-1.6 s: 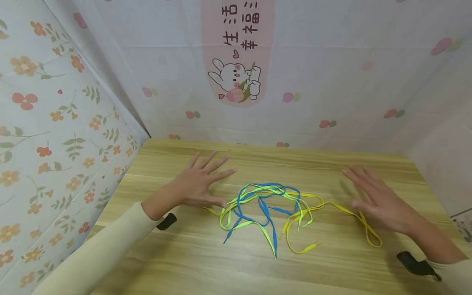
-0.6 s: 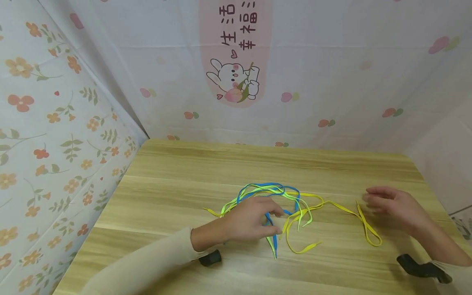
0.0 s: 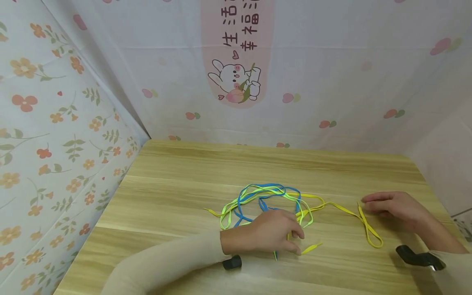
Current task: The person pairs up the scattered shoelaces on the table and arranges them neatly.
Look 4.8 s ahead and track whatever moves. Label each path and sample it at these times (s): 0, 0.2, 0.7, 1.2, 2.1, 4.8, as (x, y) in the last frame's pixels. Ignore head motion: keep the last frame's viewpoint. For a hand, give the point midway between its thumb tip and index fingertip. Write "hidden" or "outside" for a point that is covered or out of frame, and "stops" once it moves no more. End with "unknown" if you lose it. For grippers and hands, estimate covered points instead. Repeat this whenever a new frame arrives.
yellow shoelace: (333, 204) (333, 204) (333, 204) (334, 204) (334, 204) (323, 215)
left hand: (304, 248) (304, 252) (314, 252) (316, 253) (313, 251) (232, 199)

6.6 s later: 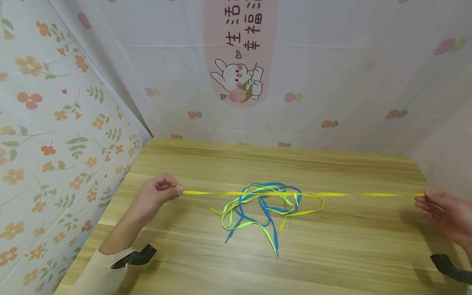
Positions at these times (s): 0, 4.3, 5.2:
yellow shoelace: (304, 194) (292, 147) (287, 156)
left hand: (183, 190) (197, 137) (207, 140)
right hand: (430, 194) (398, 155) (379, 156)

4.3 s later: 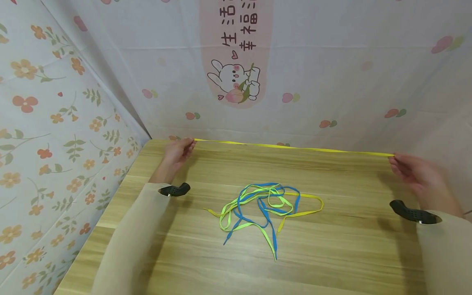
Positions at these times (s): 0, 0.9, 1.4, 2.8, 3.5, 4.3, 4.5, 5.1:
yellow shoelace: (291, 147) (286, 156) stops
left hand: (195, 138) (205, 141) (204, 142) (203, 166) (212, 202) (213, 213) stops
right hand: (398, 155) (378, 156) (371, 156) (378, 171) (333, 194) (286, 225) (284, 228) (285, 230)

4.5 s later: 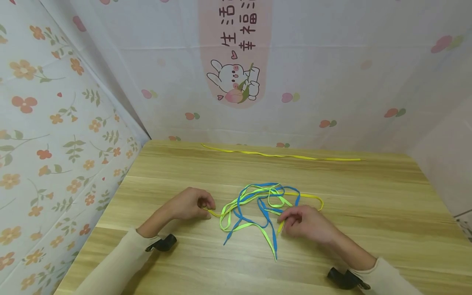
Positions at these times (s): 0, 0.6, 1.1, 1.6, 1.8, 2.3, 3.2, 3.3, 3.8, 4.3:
yellow shoelace: (290, 195) (290, 194) (290, 194) (290, 194) (291, 195) (303, 193) (316, 185) (316, 188) (317, 183) (320, 180)
left hand: (213, 214) (213, 214) (213, 214) (213, 215) (213, 214) (209, 210) (199, 197) (202, 199) (212, 208) (239, 191)
right hand: (284, 228) (286, 230) (288, 227) (330, 193) (354, 184) (395, 177) (435, 165) (434, 161) (417, 131) (411, 105)

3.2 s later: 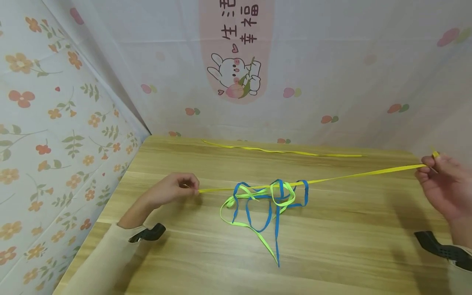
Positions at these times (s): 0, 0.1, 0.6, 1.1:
left hand: (200, 193) (203, 195) (213, 204) (240, 188)
right hand: (439, 162) (438, 158) (422, 127) (417, 100)

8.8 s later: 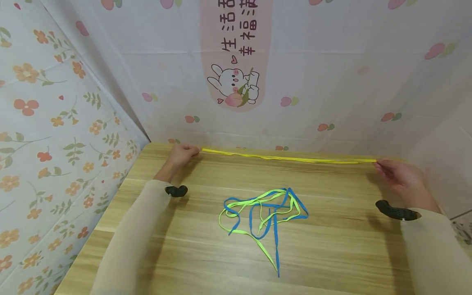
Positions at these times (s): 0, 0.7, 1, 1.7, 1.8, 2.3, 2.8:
right hand: (382, 160) (373, 165) (370, 166) stops

